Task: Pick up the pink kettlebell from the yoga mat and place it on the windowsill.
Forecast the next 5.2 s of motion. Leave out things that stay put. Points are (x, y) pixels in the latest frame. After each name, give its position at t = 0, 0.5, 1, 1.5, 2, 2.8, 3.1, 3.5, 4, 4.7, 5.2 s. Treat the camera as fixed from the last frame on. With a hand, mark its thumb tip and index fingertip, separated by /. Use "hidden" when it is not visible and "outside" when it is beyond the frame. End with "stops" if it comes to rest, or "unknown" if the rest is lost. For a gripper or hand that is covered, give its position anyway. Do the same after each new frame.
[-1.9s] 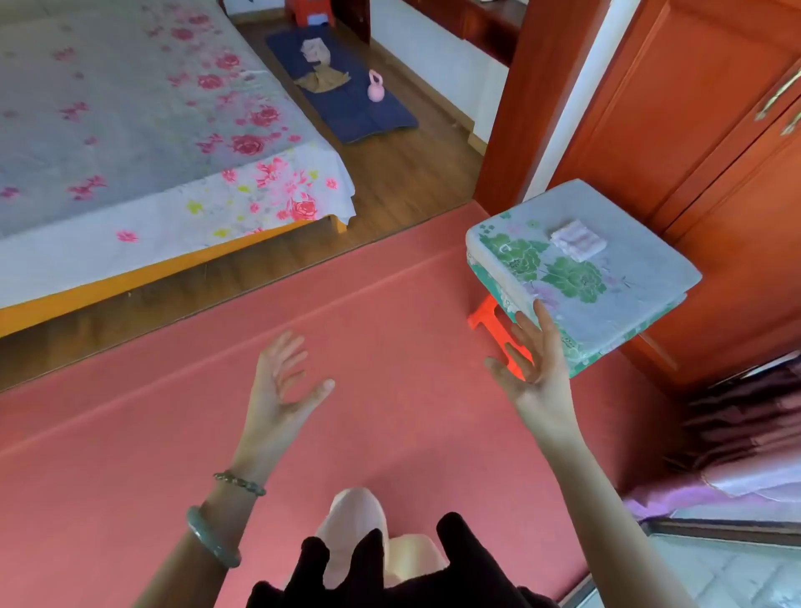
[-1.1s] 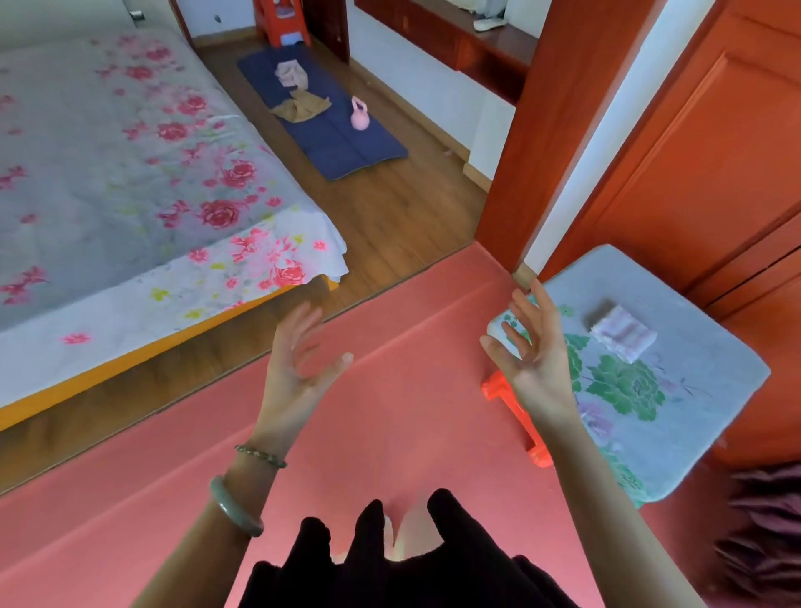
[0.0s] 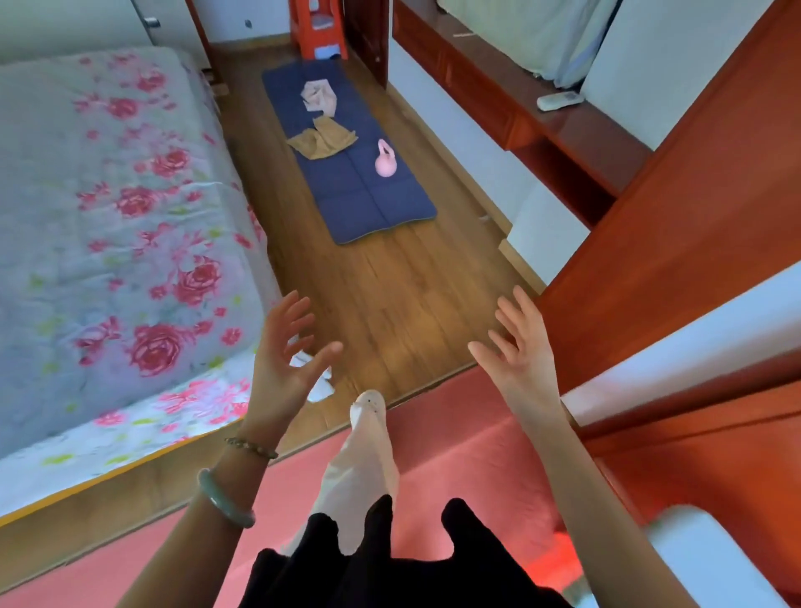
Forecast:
left hand: (343, 342)/(301, 291) (359, 151)/(332, 118) (369, 76)/(344, 54) (381, 24)/(354, 13) (362, 3)/outside (366, 11)/outside (373, 64)/(362, 53) (373, 133)/(366, 122) (378, 155)/(374, 144) (381, 150)/(381, 145) (375, 156)/(373, 153)
right hand: (469, 345)/(510, 287) (445, 152)/(481, 112) (438, 73)/(463, 49) (440, 29)/(453, 7) (417, 2)/outside (403, 11)/outside (400, 63)/(407, 44) (393, 132)/(397, 122) (390, 154)/(394, 145) (391, 157)/(389, 154) (386, 154)/(385, 150)

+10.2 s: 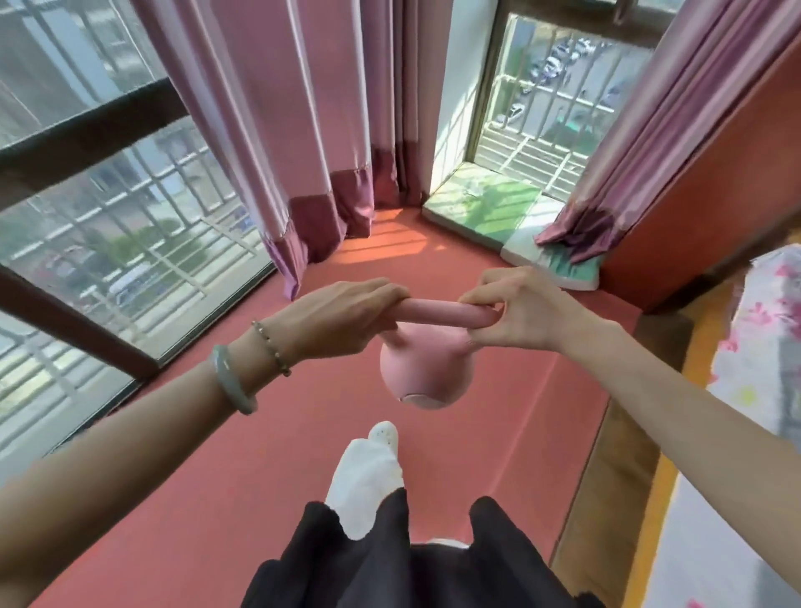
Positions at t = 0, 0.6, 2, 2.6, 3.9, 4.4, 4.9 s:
pink kettlebell: (427, 356) (445, 168) (498, 57) (499, 122) (481, 185) stops
left hand: (392, 320)/(402, 297) (428, 130)/(437, 121) (487, 41)/(497, 38) (492, 109)/(498, 108) (463, 192)/(467, 190) (463, 190)/(472, 189) (503, 104)/(507, 91)
right hand: (465, 343)/(456, 316) (468, 149)/(479, 137) (519, 47)/(516, 45) (508, 117)/(509, 115) (484, 199)/(480, 196) (485, 197)/(479, 192) (510, 110)/(521, 98)

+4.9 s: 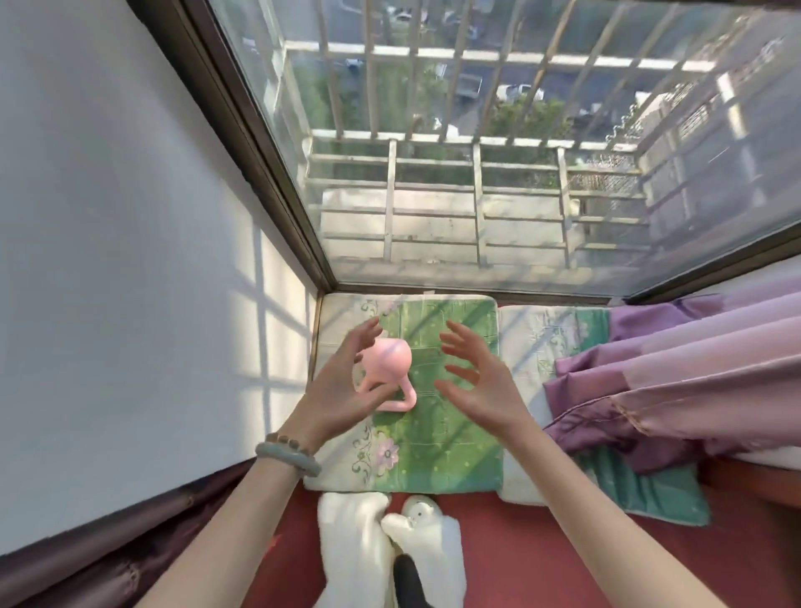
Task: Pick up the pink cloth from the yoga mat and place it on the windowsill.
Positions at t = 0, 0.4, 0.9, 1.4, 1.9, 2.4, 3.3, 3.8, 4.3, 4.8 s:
left hand: (402, 389)/(383, 317) outside/(569, 143) unknown
right hand: (431, 382)/(444, 321) (755, 470)/outside unknown

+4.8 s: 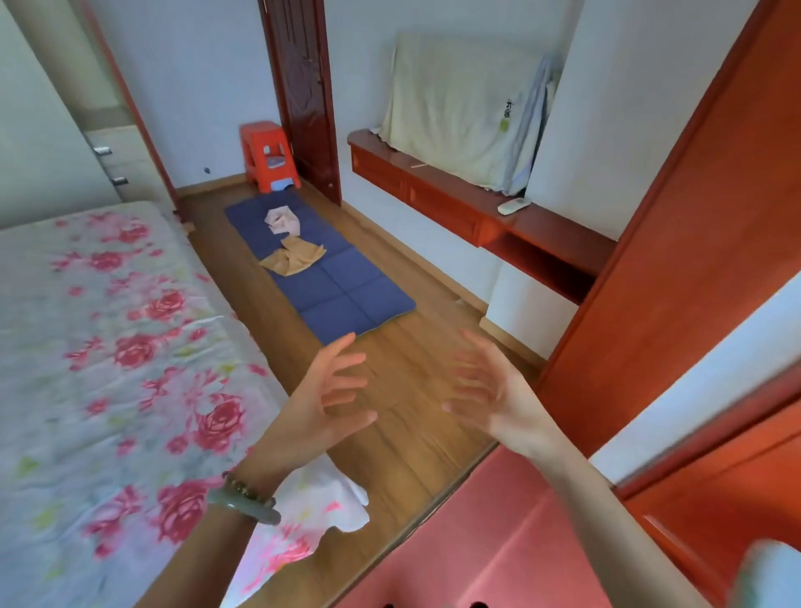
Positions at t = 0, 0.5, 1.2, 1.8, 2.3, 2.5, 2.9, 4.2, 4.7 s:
left hand: (378, 413)/(355, 335) (383, 267)/(353, 232) (298, 205)/(270, 179) (234, 154)/(212, 134) (212, 118)/(193, 101) (201, 113)/(184, 97) (176, 100)/(163, 84) (210, 87)/(212, 76) (223, 97)/(233, 92)
right hand: (438, 406)/(457, 330) (415, 253)/(415, 214) (323, 192)/(316, 157) (258, 150)/(254, 127) (231, 114)/(224, 95) (222, 110)/(217, 93) (204, 102)/(201, 81) (225, 88)/(233, 75) (231, 98)/(246, 94)

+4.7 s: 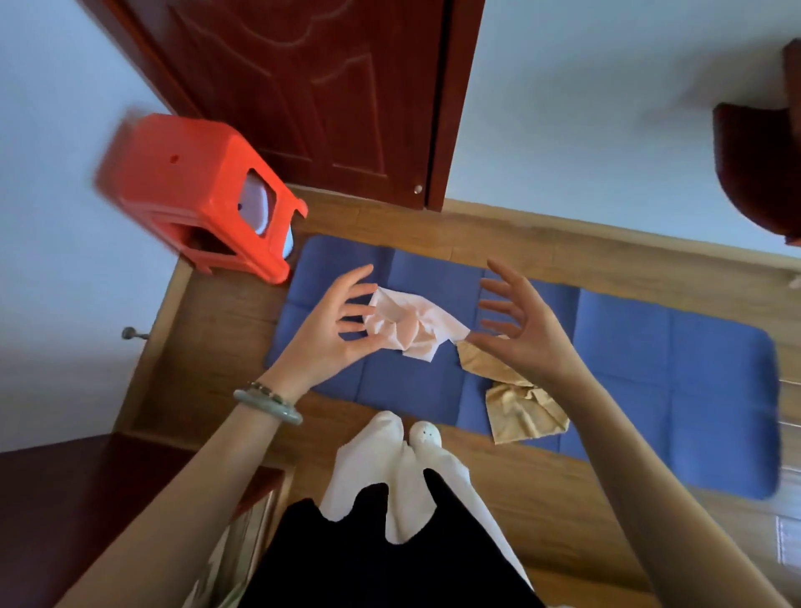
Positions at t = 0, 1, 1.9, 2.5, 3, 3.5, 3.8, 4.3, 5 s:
pale pink cloth: (411, 323) (411, 323) (399, 307) (415, 237) (485, 245) (505, 280) (521, 248) (516, 287) (543, 295)
left hand: (388, 338)/(371, 269) (377, 339)/(380, 320) (367, 301)/(367, 299) (398, 159)/(402, 162) (410, 164)/(420, 117) (560, 163)/(567, 175) outside/(689, 28) (504, 97)/(476, 36) (582, 284)/(586, 85)
right hand: (464, 335)/(487, 261) (422, 330)/(417, 312) (429, 302)/(423, 301) (508, 258)/(486, 253) (604, 111)/(554, 101) (604, 174)/(651, 103) (550, 289)/(581, 228) (666, 53)/(647, 99) (764, 67)/(724, 43)

